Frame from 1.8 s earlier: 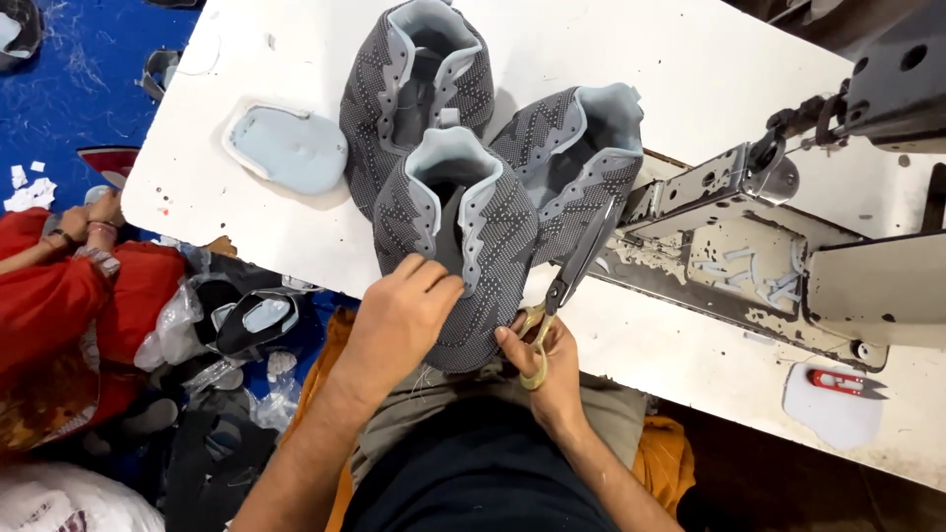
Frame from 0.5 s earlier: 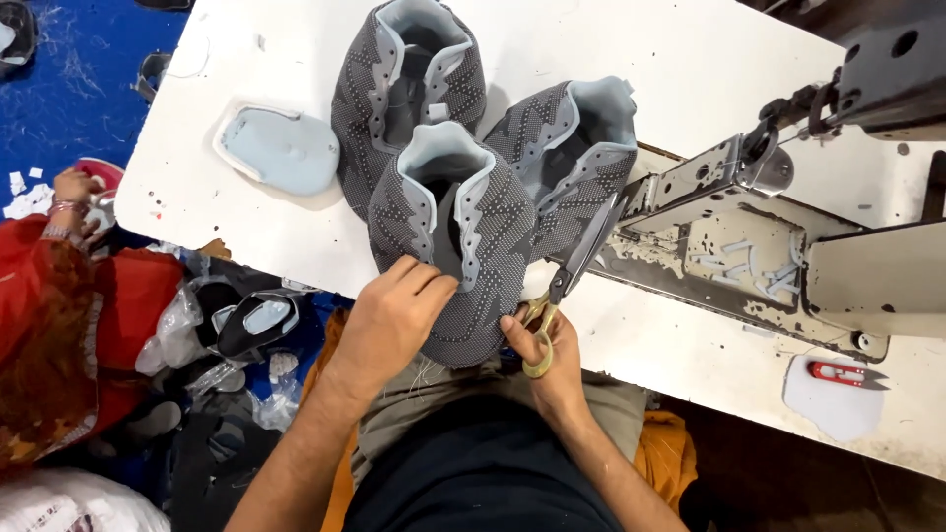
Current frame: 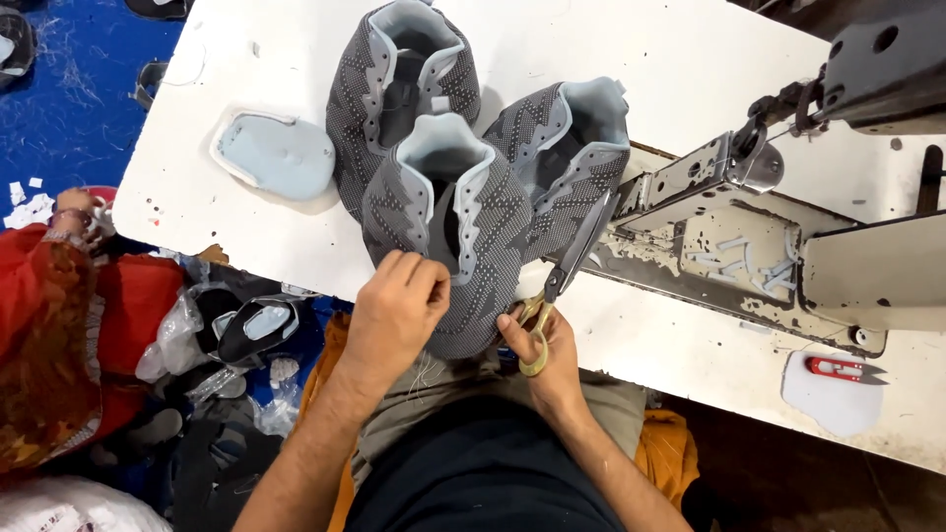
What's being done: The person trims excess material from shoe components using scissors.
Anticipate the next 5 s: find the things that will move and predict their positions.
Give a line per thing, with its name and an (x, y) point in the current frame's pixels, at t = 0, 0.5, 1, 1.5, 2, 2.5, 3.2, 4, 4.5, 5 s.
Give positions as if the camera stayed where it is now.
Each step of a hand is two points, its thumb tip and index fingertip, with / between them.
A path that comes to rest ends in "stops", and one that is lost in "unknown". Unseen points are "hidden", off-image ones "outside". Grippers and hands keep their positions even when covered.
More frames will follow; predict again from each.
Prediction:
brass-handled scissors: (556, 284) (557, 280) (562, 287) (622, 324) (651, 309) (658, 309) (679, 301) (639, 323) (548, 332) (551, 323)
gray knit shoe upper: (446, 236) (450, 240) (454, 252) (417, 161) outside outside stops
gray knit shoe upper: (399, 92) (399, 92) (399, 92) (399, 92) (399, 92) (399, 92) (399, 92) (399, 92) (312, 153) (354, 215)
left hand: (445, 289)/(441, 285) (443, 291)/(443, 273) (391, 294)/(368, 282) (416, 225)/(420, 188) (518, 18)/(496, 10) (542, 56)/(484, 4) (432, 229)/(427, 214) (378, 240)/(311, 195) (332, 212)/(299, 189) (400, 300)/(399, 286)
right hand: (501, 319)/(512, 321) (505, 318)/(514, 321) (513, 323)/(521, 324) (571, 333)/(576, 336) (611, 319)/(613, 331) (617, 321)/(616, 333) (635, 316)/(634, 325) (577, 340)/(584, 343) (519, 373)/(531, 371) (517, 363)/(518, 364)

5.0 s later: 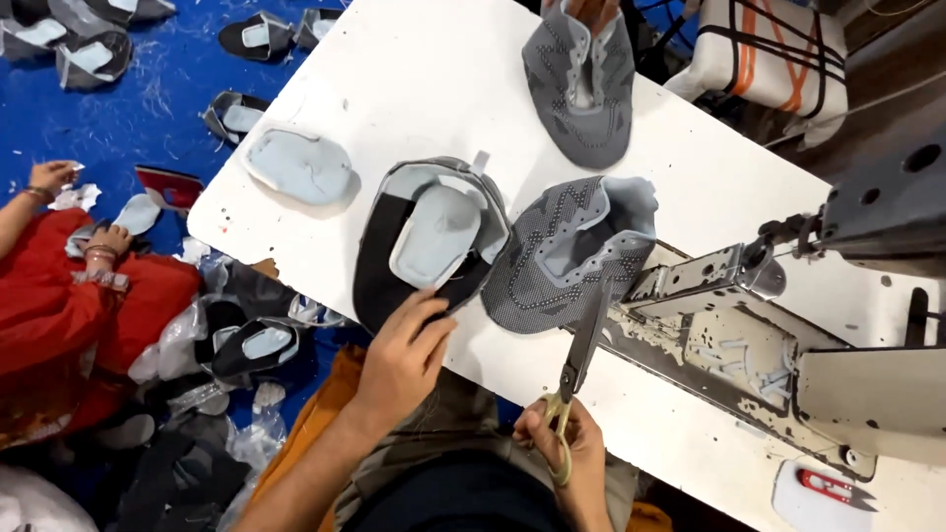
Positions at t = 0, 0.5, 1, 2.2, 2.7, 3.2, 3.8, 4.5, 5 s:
brass-handled scissors: (569, 380) (492, 369) (469, 356) (499, 360) (526, 385) (504, 375) (506, 382) (506, 381) (508, 374)
gray knit shoe upper: (429, 244) (433, 254) (437, 249) (438, 253) (448, 244) (452, 253) (461, 253) (459, 250) (452, 262)
left hand: (441, 329)/(444, 316) (431, 282)/(424, 254) (419, 273)/(415, 270) (406, 278)/(407, 268) (462, 302)/(458, 299) (372, 350)/(346, 339) (457, 321)/(460, 302) (463, 318)/(473, 278) (453, 239)/(453, 237)
right hand: (532, 412)/(531, 414) (499, 406)/(491, 429) (486, 375)/(482, 413) (505, 386)/(508, 419) (547, 411)/(531, 444) (521, 397)/(514, 434) (518, 404)/(512, 441) stops

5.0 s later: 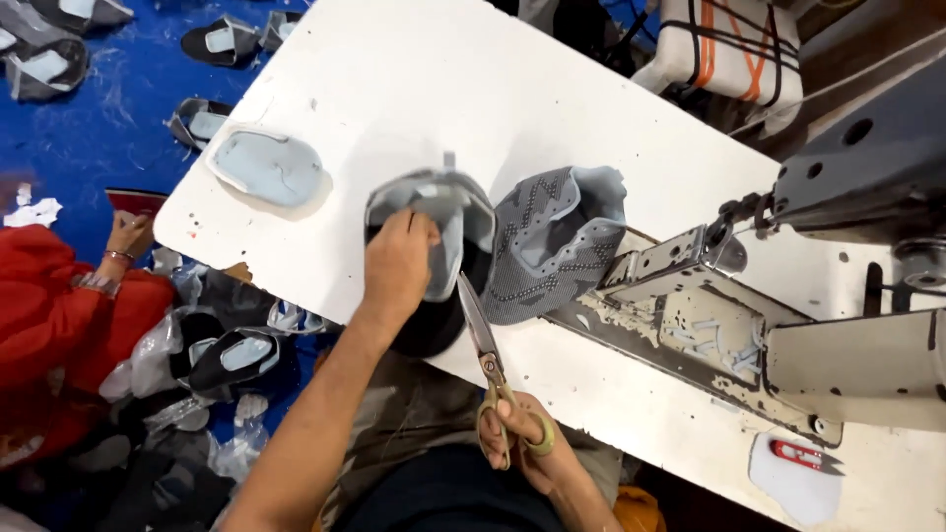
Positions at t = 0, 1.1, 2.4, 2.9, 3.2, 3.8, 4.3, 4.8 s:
brass-handled scissors: (491, 366) (474, 335) (495, 375) (521, 366) (488, 382) (455, 372) stops
gray knit shoe upper: (430, 259) (439, 280) (439, 290) (413, 263) (421, 264) (419, 269) stops
left hand: (430, 235)/(430, 234) (427, 253)/(421, 249) (415, 308)/(367, 263) (440, 335)/(443, 321) (373, 310)/(379, 295) (394, 299)/(388, 295) (374, 291)/(364, 284) (330, 282)/(328, 277)
right hand: (502, 400)/(498, 428) (505, 344)/(486, 394) (482, 414)/(489, 430) (492, 412)/(495, 411) (495, 421)/(490, 434) (495, 383)/(477, 428) (492, 383)/(470, 425) (476, 397)/(472, 431)

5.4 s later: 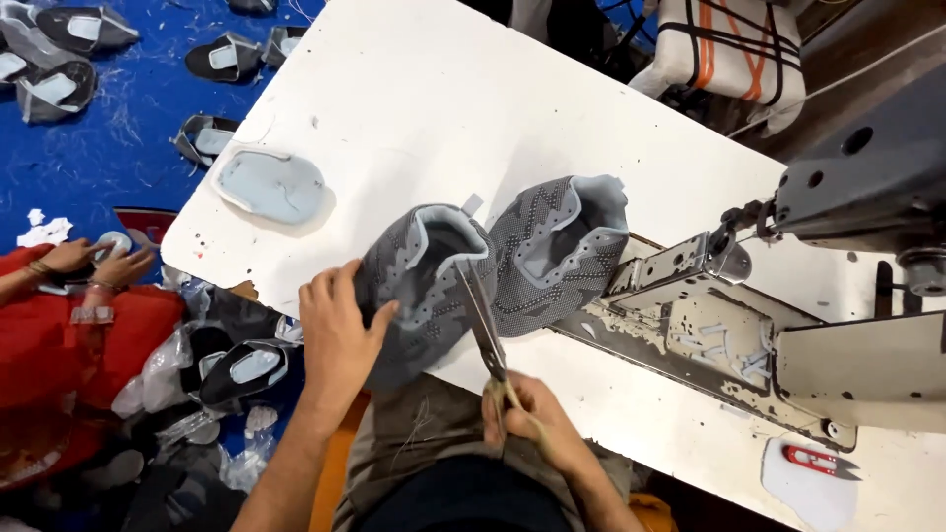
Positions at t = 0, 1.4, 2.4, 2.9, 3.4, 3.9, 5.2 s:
brass-handled scissors: (494, 362) (533, 314) (517, 353) (479, 380) (495, 366) (474, 396) (466, 400)
gray knit shoe upper: (424, 293) (398, 313) (398, 256) (423, 265) (437, 256) (423, 256) (425, 249)
left hand: (394, 308)/(353, 262) (370, 326)/(340, 266) (408, 329)/(418, 297) (394, 291)/(378, 258) (387, 326)/(391, 319) (411, 354)/(397, 314) (399, 324)/(391, 324)
right hand: (514, 414)/(492, 414) (524, 366)/(570, 343) (502, 391)/(511, 392) (476, 419)/(480, 434) (494, 396)/(491, 424) (501, 422)/(487, 452) (511, 418)/(489, 460)

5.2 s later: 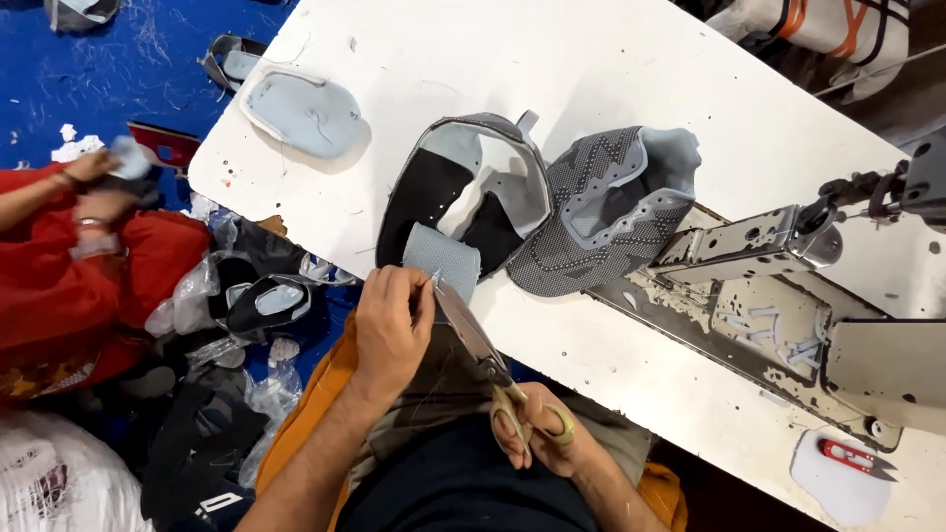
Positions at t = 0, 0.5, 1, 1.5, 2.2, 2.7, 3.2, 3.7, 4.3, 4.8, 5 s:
brass-handled scissors: (494, 369) (504, 352) (493, 366) (490, 364) (496, 331) (491, 326) (501, 331) (568, 338) (530, 357) (550, 321) (521, 336)
gray knit shoe upper: (463, 207) (465, 207) (467, 208) (459, 207) (463, 209) (457, 208) (458, 213) (449, 206) (447, 222) (461, 210) (463, 226)
left hand: (430, 284)/(421, 285) (426, 285)/(419, 284) (427, 289)/(417, 289) (372, 267)/(354, 238) (396, 265)/(394, 240) (348, 246)/(335, 214) (392, 261)/(383, 237) (441, 310)/(446, 296) (434, 247)/(391, 191) (454, 301)/(467, 269) (485, 313)/(499, 291)
right hand: (542, 395)/(513, 431) (545, 380)/(511, 403) (541, 385)/(518, 421) (510, 394)/(513, 424) (484, 371)/(526, 374) (484, 367)/(524, 369) (486, 385)/(531, 381) (548, 374)/(543, 388) (513, 398)/(525, 403) (510, 354)/(529, 360) (500, 376)/(512, 386)

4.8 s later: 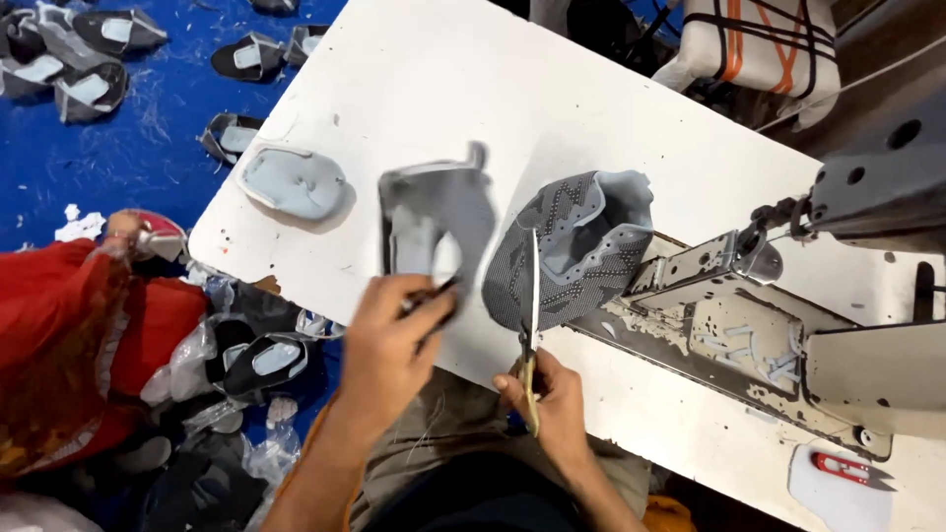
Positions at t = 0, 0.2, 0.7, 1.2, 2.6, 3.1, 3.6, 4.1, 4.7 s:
brass-handled scissors: (529, 343) (504, 360) (493, 373) (504, 365) (549, 339) (526, 361) (582, 361) (568, 363) (548, 391)
gray knit shoe upper: (436, 244) (441, 259) (439, 256) (450, 248) (65, 290) hidden hidden hidden hidden
gray knit shoe upper: (571, 250) (571, 250) (571, 250) (571, 250) (571, 250) (571, 250) (561, 236) (508, 262) (528, 271)
left hand: (435, 327)/(445, 296) (467, 339)/(478, 316) (395, 287)/(361, 240) (425, 314)/(424, 294) (91, 329)/(52, 336) (194, 333)/(174, 335) (539, 245)/(506, 205) (508, 330)/(518, 314) (514, 279)/(504, 232)
right hand: (493, 378)/(513, 382) (487, 400)/(499, 410) (489, 407)/(489, 429) (494, 408)/(499, 420) (532, 376)/(531, 391) (513, 396)/(514, 410) (555, 390)/(547, 407) (543, 389)/(537, 402) (536, 424)/(536, 439)

